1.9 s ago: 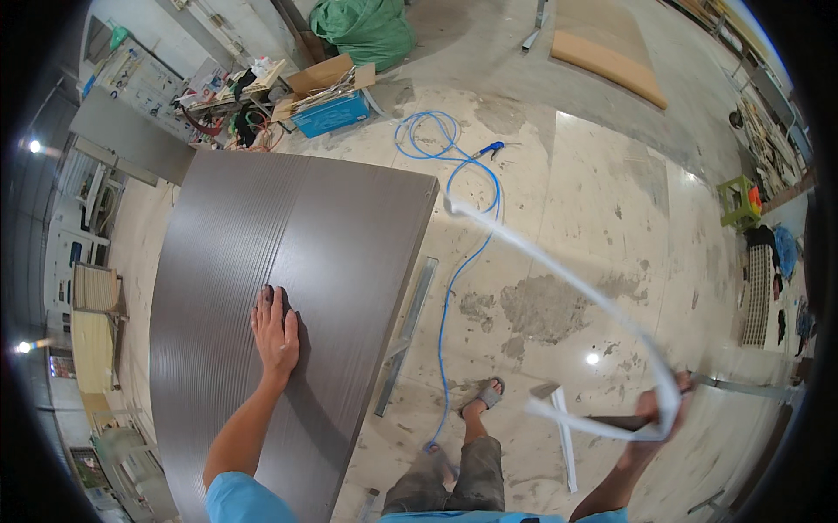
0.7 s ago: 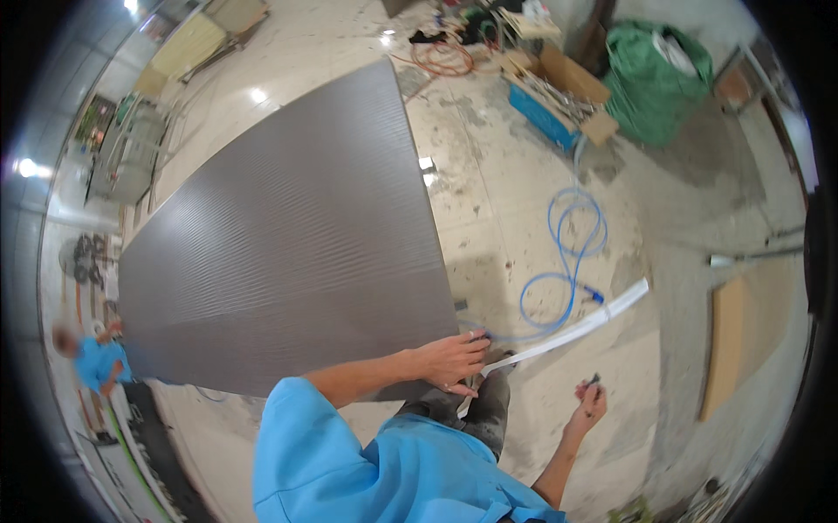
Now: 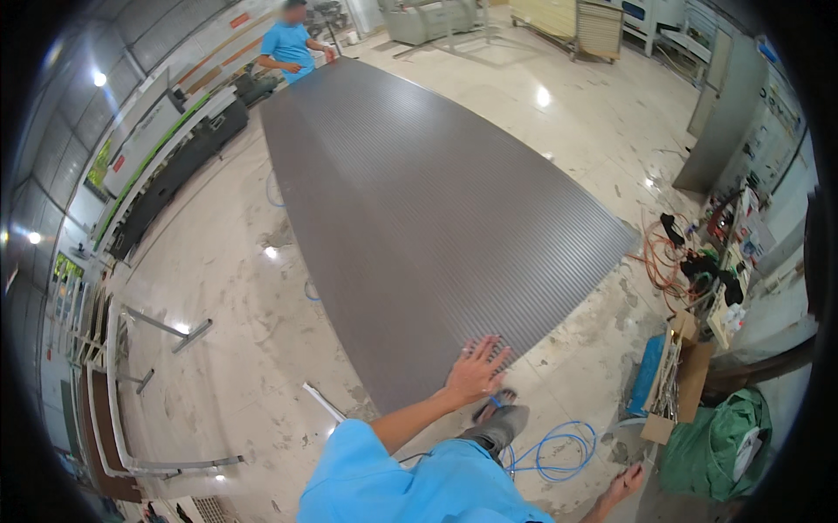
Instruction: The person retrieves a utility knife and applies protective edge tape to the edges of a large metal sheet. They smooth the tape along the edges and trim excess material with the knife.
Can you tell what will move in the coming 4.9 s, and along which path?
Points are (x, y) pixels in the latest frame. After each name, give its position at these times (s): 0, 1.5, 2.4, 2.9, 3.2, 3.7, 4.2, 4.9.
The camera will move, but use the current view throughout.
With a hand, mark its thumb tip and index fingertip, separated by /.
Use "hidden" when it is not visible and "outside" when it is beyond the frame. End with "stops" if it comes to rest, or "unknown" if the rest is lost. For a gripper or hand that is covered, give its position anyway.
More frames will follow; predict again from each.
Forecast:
small dark trimming knife blade: (638, 467) (600, 211) (557, 184) (548, 170) (622, 241) (587, 204) (649, 262) (565, 182)
left hand: (503, 374)/(505, 345) (566, 218)/(556, 203) (565, 216)/(550, 204) (563, 220)/(550, 205) (563, 217)/(552, 202) (565, 215)/(552, 203) (622, 263)/(618, 243) (547, 183)/(533, 176)
right hand: (639, 464)/(632, 465) (604, 215)/(600, 207) (561, 188)/(557, 183) (554, 177)/(552, 172) (619, 241)/(620, 237) (593, 208)/(591, 205) (645, 264)/(642, 262) (569, 186)/(566, 180)

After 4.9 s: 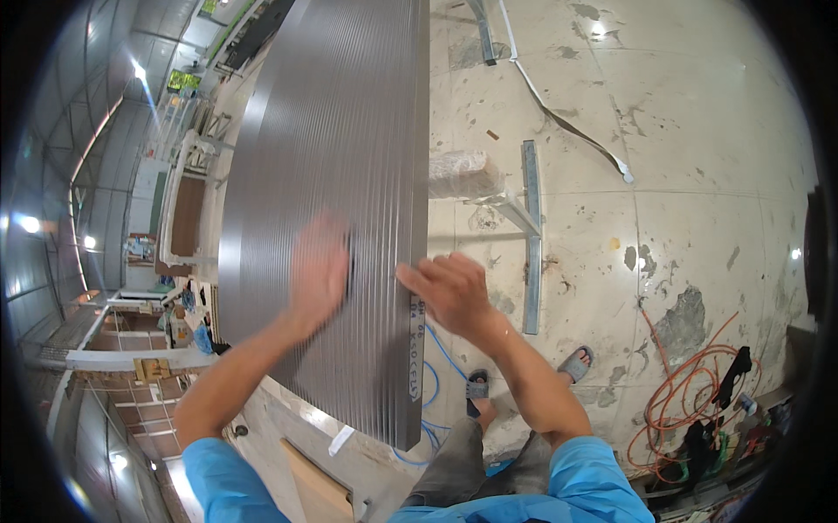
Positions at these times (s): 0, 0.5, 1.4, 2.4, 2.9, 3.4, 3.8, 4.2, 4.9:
small dark trimming knife blade: (403, 271) (401, 183) (404, 77) outside (411, 59) outside (414, 20) outside (402, 113)
left hand: (346, 255)/(345, 223) (344, 170)/(335, 152) (343, 176)/(336, 157) (339, 192)/(333, 165) (338, 191)/(332, 169) (336, 206)/(330, 185) (343, 188)/(331, 175) (339, 187)/(332, 172) (346, 182)/(336, 155)
right hand: (419, 281)/(401, 271) (423, 190)/(407, 184) (424, 84)/(410, 74) (429, 4)/(416, 1) (424, 61)/(409, 55) outside (421, 22)/(411, 16) outside (431, 114)/(408, 105)

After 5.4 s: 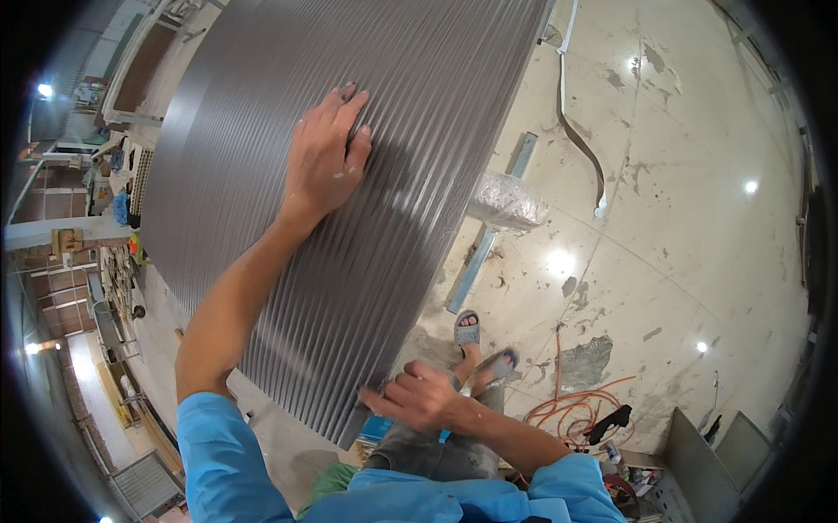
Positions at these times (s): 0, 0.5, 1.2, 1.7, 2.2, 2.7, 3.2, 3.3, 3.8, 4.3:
small dark trimming knife blade: (365, 395) (489, 105) (449, 194) (423, 269) (397, 313) (375, 342) (394, 413) (389, 387) (339, 481) (410, 292)
left hand: (358, 129)/(358, 94) (359, 128)/(358, 95) (358, 128)/(358, 96) (358, 128)/(357, 95) (359, 125)/(359, 96) (348, 124)/(344, 98) (317, 301)/(312, 256) (314, 306)/(311, 260) (315, 304)/(311, 262) (321, 308)/(318, 268)
right hand: (393, 381)/(374, 370) (509, 133)/(495, 110) (478, 216)/(455, 193) (436, 286)/(418, 271) (409, 325)/(397, 315) (388, 356)/(377, 351) (392, 412)/(397, 411) (392, 392)/(394, 389) (351, 469)/(342, 469) (425, 301)/(415, 295)

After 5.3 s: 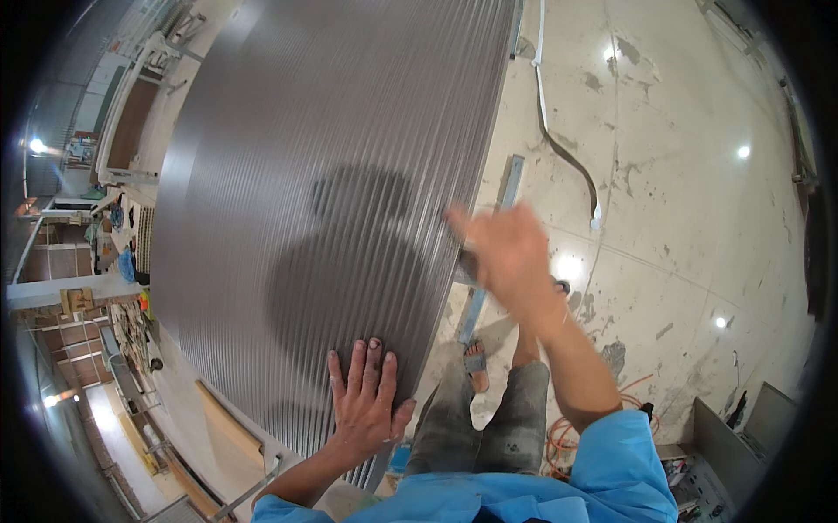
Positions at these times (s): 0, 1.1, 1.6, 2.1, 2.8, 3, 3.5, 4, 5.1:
small dark trimming knife blade: (450, 216) (448, 266) (457, 228) (431, 346) (442, 260) (486, 85) (443, 267) outside outside
left hand: (404, 401)/(388, 355) (388, 388)/(371, 349) (363, 390)/(357, 351) (366, 393)/(360, 352) (362, 390)/(357, 354) (365, 391)/(357, 359) (363, 393)/(353, 369) (365, 400)/(349, 377) (462, 152)/(436, 154)
right hand: (480, 248)/(451, 217) (462, 301)/(455, 281) (478, 251)/(466, 236) (446, 339)/(430, 324) (465, 293)/(452, 268) (515, 103)/(497, 83) (473, 276)/(445, 251) (518, 16)/(512, 5) outside

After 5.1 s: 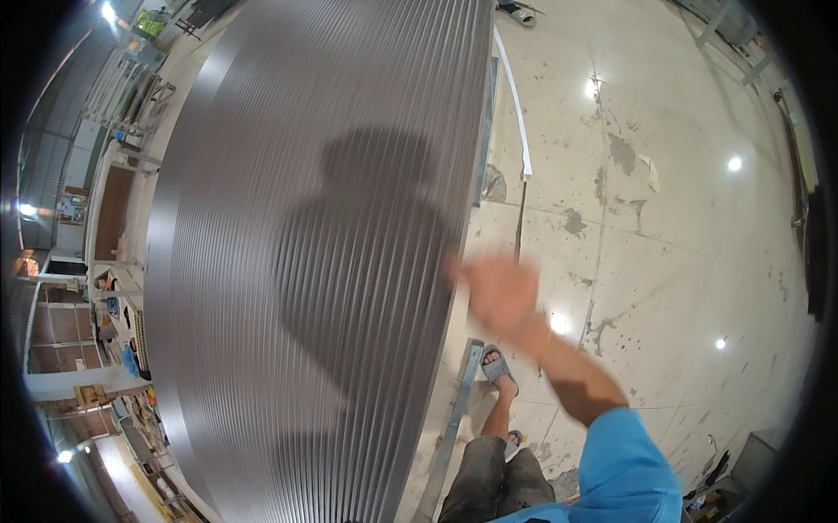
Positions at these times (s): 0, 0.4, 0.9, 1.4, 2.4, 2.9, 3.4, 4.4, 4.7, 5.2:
small dark trimming knife blade: (450, 265) (477, 92) (461, 185) (482, 23) (482, 16) outside (461, 173) (590, 284) (627, 219) (548, 28)
left hand: outside/(364, 522) (424, 444)/(409, 404) (410, 205)/(388, 161) (400, 99)/(380, 73) (394, 114)/(377, 85) (400, 115)/(383, 88) (401, 109)/(385, 77) (467, 280)/(401, 242) outside (455, 51)/(423, 31)
right hand: (458, 280)/(446, 261) (489, 107)/(477, 94) (482, 181)/(462, 161) (487, 36)/(481, 28) (495, 23)/(482, 12) outside (474, 186)/(462, 167) (593, 285)/(588, 284) (629, 216)/(623, 218) (552, 33)/(546, 22)

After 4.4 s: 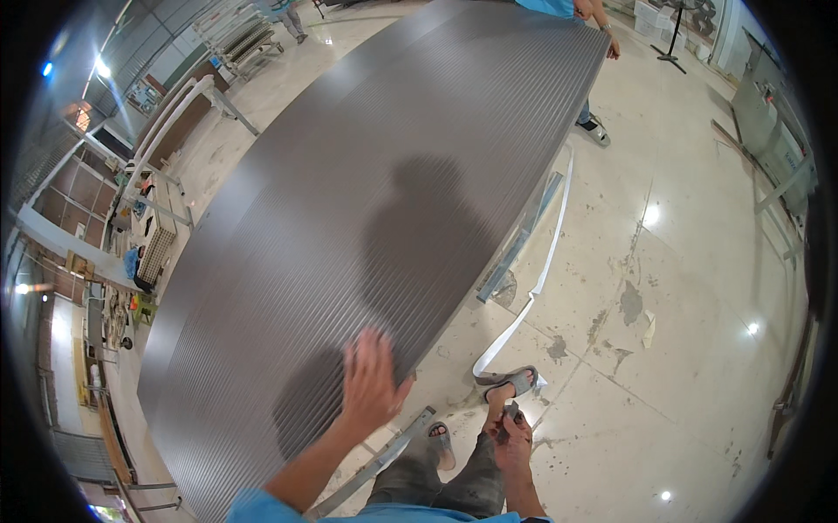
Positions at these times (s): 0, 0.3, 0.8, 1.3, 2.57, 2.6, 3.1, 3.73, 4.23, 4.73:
small dark trimming knife blade: (509, 413) (569, 379) (579, 209) (572, 125) (582, 95) (578, 103) (587, 91) (615, 43) (610, 57) (621, 41)
left hand: (413, 378)/(385, 339) (560, 156)/(554, 128) (486, 217)/(474, 185) (464, 244)/(450, 218) (505, 151)/(494, 130) (504, 152)/(493, 130) (505, 152)/(495, 131) (550, 93)/(533, 83) (550, 84)/(538, 75) (548, 104)/(531, 91)
right hand: (511, 415)/(509, 413) (572, 377)/(567, 377) (579, 215)/(581, 203) (572, 128)/(572, 121) (588, 96)/(585, 87) (582, 107)/(578, 97) (592, 99)/(589, 89) (618, 45)/(615, 43) (609, 59)/(608, 53) (622, 44)/(620, 39)

